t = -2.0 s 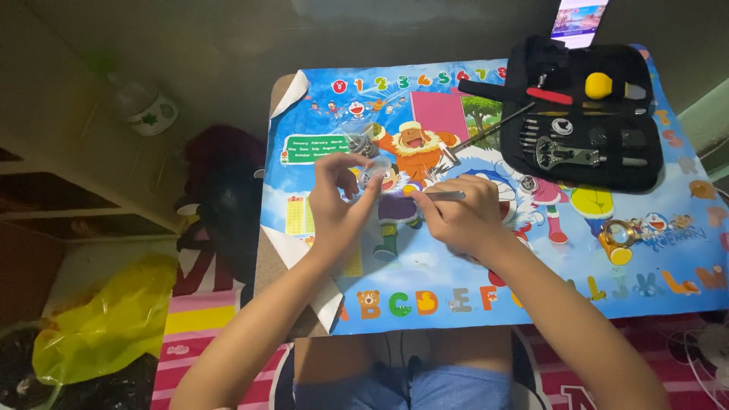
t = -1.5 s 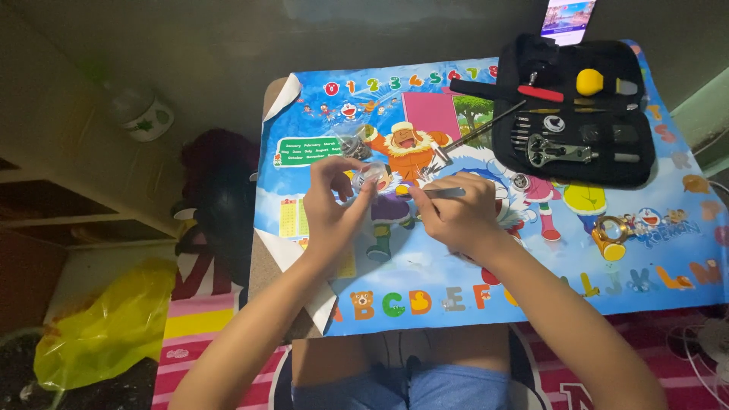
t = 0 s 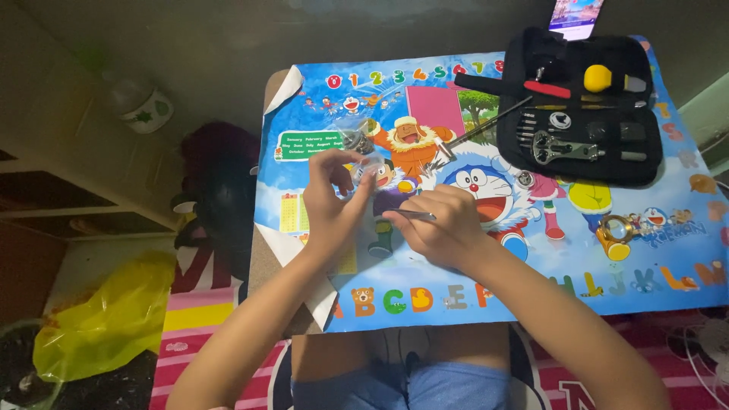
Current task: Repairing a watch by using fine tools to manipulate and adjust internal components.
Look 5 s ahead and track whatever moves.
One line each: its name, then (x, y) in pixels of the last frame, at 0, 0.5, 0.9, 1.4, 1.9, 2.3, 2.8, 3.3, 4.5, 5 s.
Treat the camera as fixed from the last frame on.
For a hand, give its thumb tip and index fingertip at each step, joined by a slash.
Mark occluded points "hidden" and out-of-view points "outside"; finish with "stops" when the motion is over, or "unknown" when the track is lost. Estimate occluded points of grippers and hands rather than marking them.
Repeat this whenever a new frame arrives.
small clear round plastic container: (368, 172) (376, 173) (385, 176) (379, 178) (375, 174) (373, 173) (388, 186) (382, 184) (388, 185) (390, 188)
metal tweezers: (404, 214) (411, 214) (463, 208) (464, 207) (423, 200) (422, 195) (451, 196) (468, 161) (455, 167) (463, 163)
left hand: (372, 171)/(348, 158) (385, 178)/(349, 158) (393, 189)/(357, 160) (378, 181)/(351, 157) (381, 182)/(349, 155) (378, 179)/(348, 155) (397, 197)/(370, 161) (383, 190)/(362, 163) (397, 195)/(368, 160) (400, 198)/(370, 161)
right hand: (385, 209)/(414, 224) (390, 203)/(420, 230) (447, 193)/(460, 230) (441, 188)/(465, 224) (402, 189)/(430, 212) (407, 187)/(429, 214) (430, 180)/(452, 218) (451, 154)/(469, 195) (440, 158)/(460, 190) (449, 151)/(464, 185)

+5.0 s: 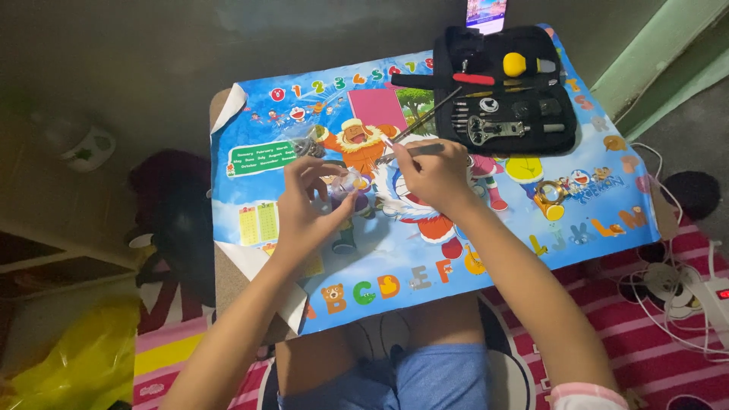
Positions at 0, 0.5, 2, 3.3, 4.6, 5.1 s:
small clear round plastic container: (345, 184) (346, 184) (277, 162) (279, 161) (285, 170) (277, 168)
metal tweezers: (410, 154) (416, 164) (314, 244) (322, 265) (325, 244) (329, 250)
left hand: (357, 194)/(322, 161) (357, 193)/(322, 162) (287, 159)/(250, 151) (291, 162)/(254, 152) (295, 172)/(256, 158) (287, 168)/(248, 157)
right hand: (396, 144)/(415, 173) (395, 155)/(399, 190) (293, 253)/(317, 255) (299, 273)/(333, 278) (307, 240)/(348, 248) (306, 256)/(339, 256)

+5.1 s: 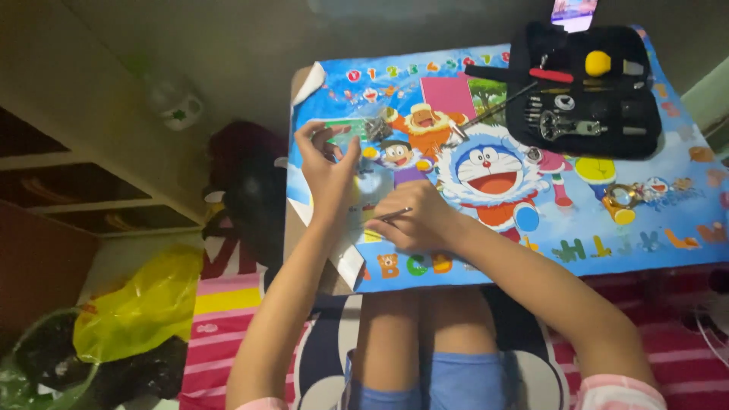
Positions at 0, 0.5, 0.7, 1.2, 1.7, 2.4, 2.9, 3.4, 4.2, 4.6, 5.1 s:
small clear round plastic container: (345, 139) (349, 140) (346, 141) (364, 141) (379, 150) (377, 161) (399, 163) (397, 159) (387, 163) stops
metal tweezers: (385, 218) (379, 215) (382, 220) (456, 140) (435, 146) (507, 162) (512, 196) (503, 189) (486, 136) (454, 138) (442, 145)
left hand: (354, 140)/(322, 125) (358, 142)/(326, 126) (354, 143)/(324, 128) (372, 148)/(333, 122) (388, 161)/(352, 118) (378, 157)/(352, 126) (400, 176)/(388, 150) (401, 174)/(386, 145) (397, 169)/(383, 155) (386, 165)/(367, 141) (389, 164)/(369, 140)
right hand: (365, 219)/(393, 226) (363, 213)/(399, 228) (366, 215)/(403, 231) (432, 137)/(425, 169) (414, 140)/(421, 170) (485, 153)/(510, 187) (492, 191)/(500, 211) (482, 188)/(493, 212) (460, 130)/(467, 169) (437, 133)/(459, 173) (432, 137)/(453, 175)

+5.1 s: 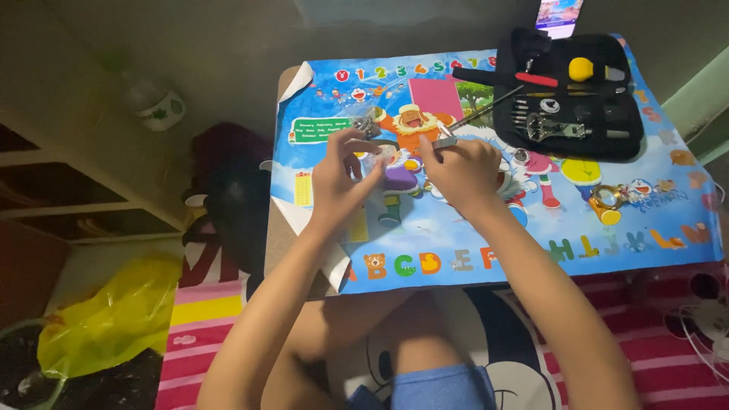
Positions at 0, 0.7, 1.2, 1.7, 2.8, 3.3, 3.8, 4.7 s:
metal tweezers: (435, 145) (454, 137) (439, 148) (465, 144) (468, 144) (470, 143) (466, 145) (461, 145)
right hand: (424, 136)/(446, 176) (438, 128)/(443, 181) (417, 142)/(442, 188) (446, 135)/(472, 178) (460, 130)/(465, 173) (458, 136)/(461, 176) (450, 142)/(472, 180) (448, 143)/(469, 179)

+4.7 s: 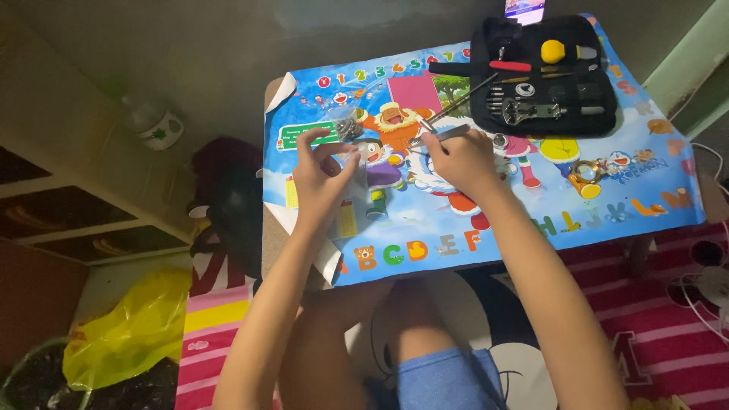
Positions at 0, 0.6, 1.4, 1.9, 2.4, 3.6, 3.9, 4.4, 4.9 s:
small clear round plastic container: (349, 156) (370, 159) (372, 164) (368, 161) (368, 161) (361, 154) (363, 155) (369, 161) (363, 162)
metal tweezers: (440, 137) (441, 135) (423, 149) (437, 132) (438, 133) (410, 157) (410, 158) (411, 154) (424, 141)
left hand: (356, 156)/(328, 133) (377, 172)/(347, 137) (377, 173)/(351, 138) (371, 172)/(344, 137) (374, 173)/(346, 136) (357, 163)/(331, 136) (359, 164)/(332, 134) (376, 174)/(347, 137) (369, 169)/(346, 139)
right hand: (427, 136)/(450, 168) (424, 129)/(434, 177) (403, 148)/(422, 187) (425, 123)/(448, 163) (424, 123)/(437, 162) (392, 156)/(423, 183) (394, 159)/(416, 188) (388, 151)/(410, 181) (415, 139)/(433, 176)

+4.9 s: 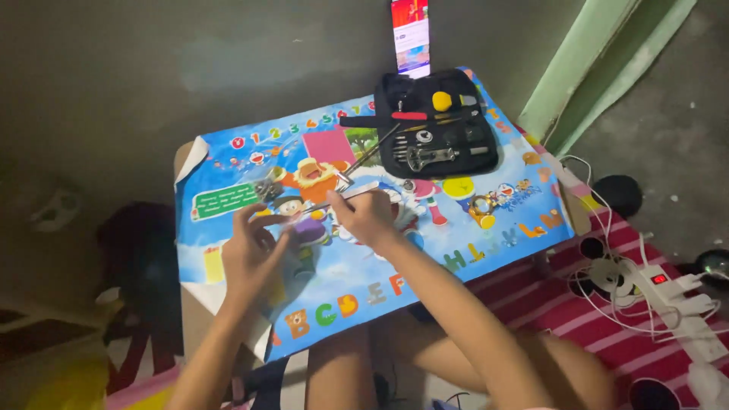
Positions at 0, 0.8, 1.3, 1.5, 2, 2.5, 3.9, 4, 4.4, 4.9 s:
metal tweezers: (339, 197) (338, 203) (337, 204) (341, 198) (335, 207) (331, 211) (324, 224) (325, 224) (326, 222) (321, 227)
left hand: (290, 232)/(262, 207) (292, 231)/(258, 206) (292, 232)/(262, 205) (291, 231)/(260, 205) (290, 232)/(262, 206) (297, 232)/(263, 205) (298, 234)/(272, 209) (297, 234)/(273, 209) (297, 237)/(278, 212) (298, 236)/(280, 217)
right hand: (330, 197)/(354, 228) (323, 201)/(350, 226) (323, 203)/(344, 228) (331, 202)/(351, 227) (319, 201)/(350, 228) (317, 208)/(349, 232) (304, 220)/(330, 244) (306, 219)/(334, 245) (305, 216)/(334, 241) (298, 224)/(327, 244)

